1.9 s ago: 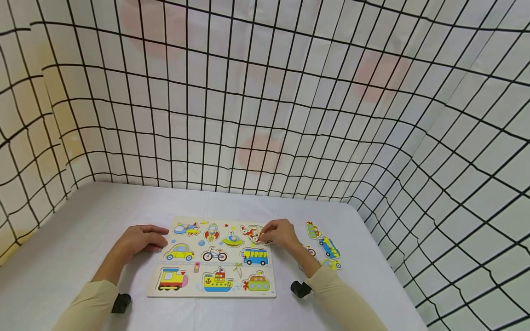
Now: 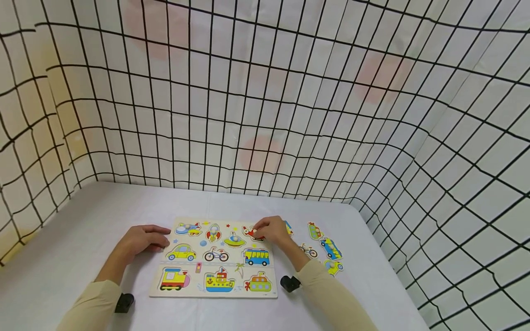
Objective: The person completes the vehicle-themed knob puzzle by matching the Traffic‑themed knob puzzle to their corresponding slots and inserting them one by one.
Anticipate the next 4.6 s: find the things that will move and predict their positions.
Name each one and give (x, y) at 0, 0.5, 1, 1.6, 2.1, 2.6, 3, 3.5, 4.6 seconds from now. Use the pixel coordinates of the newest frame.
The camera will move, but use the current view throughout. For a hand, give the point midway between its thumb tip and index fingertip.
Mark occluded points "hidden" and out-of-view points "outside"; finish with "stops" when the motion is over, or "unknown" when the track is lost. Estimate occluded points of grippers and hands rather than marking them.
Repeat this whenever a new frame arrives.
right hand: (258, 231) (258, 232) (268, 228) (288, 229) (309, 232) (329, 244) (335, 257) (333, 263) (331, 258)

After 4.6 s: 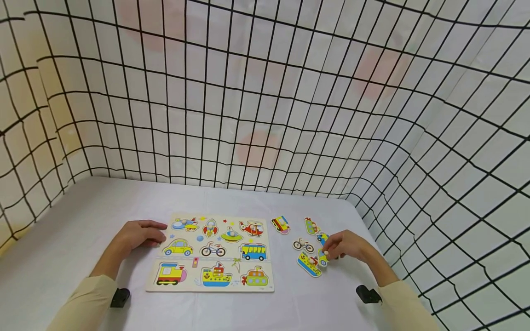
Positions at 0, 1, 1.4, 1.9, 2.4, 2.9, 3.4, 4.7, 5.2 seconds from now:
yellow car puzzle piece: (323, 257) (274, 242) (254, 243) (232, 243) (214, 245) (197, 247) (187, 247) (180, 248) (177, 249)
right hand: (327, 253) (276, 239) (258, 238) (236, 240) (219, 242) (201, 245) (193, 245) (185, 247) (183, 247)

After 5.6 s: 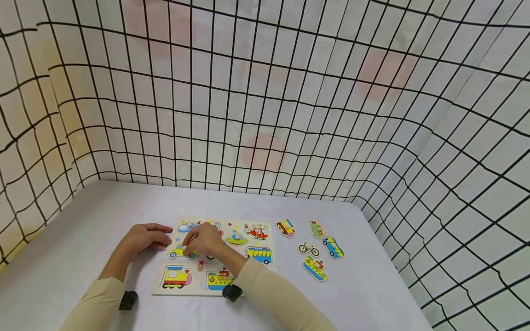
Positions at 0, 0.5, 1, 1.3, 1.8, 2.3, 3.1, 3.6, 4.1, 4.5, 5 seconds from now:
right hand: (189, 248) (189, 249) (190, 247) (203, 240) (233, 231) (261, 226) (298, 227) (310, 235) (310, 243) stops

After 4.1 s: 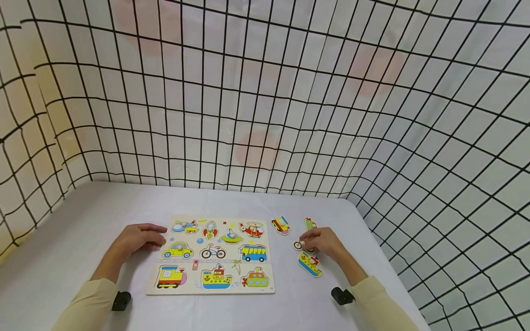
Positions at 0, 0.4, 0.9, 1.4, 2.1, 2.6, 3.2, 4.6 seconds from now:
bicycle puzzle piece: (304, 245) (304, 244) (304, 245) (303, 244) (281, 236) (255, 239) (228, 247) (213, 252)
right hand: (305, 241) (305, 242) (305, 242) (305, 241) (283, 234) (257, 237) (230, 245) (215, 252)

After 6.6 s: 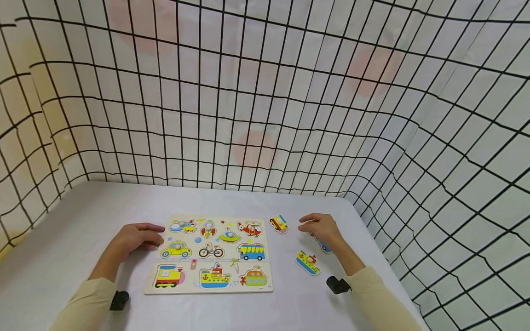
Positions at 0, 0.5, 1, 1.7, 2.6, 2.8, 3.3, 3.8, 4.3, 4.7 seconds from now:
blue and yellow bus puzzle piece: (325, 246) (325, 246) (325, 241) (325, 241) (324, 240) (318, 238) (302, 237) (279, 243) (262, 249) (253, 251)
right hand: (304, 223) (323, 229) (329, 236) (328, 239) (327, 237) (323, 236) (305, 235) (282, 240) (264, 246) (255, 250)

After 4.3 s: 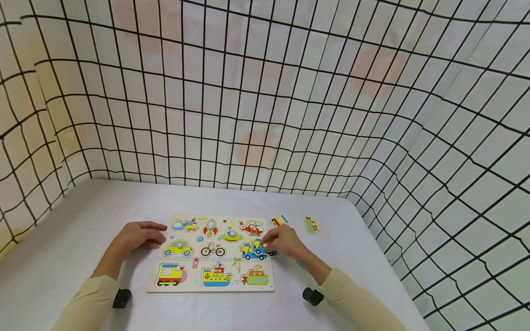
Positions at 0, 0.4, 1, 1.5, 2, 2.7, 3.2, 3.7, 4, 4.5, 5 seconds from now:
right hand: (266, 246) (257, 249) (255, 251) (258, 244) (279, 223) (285, 219) (285, 222) (284, 223) (284, 222) (285, 222) (277, 220)

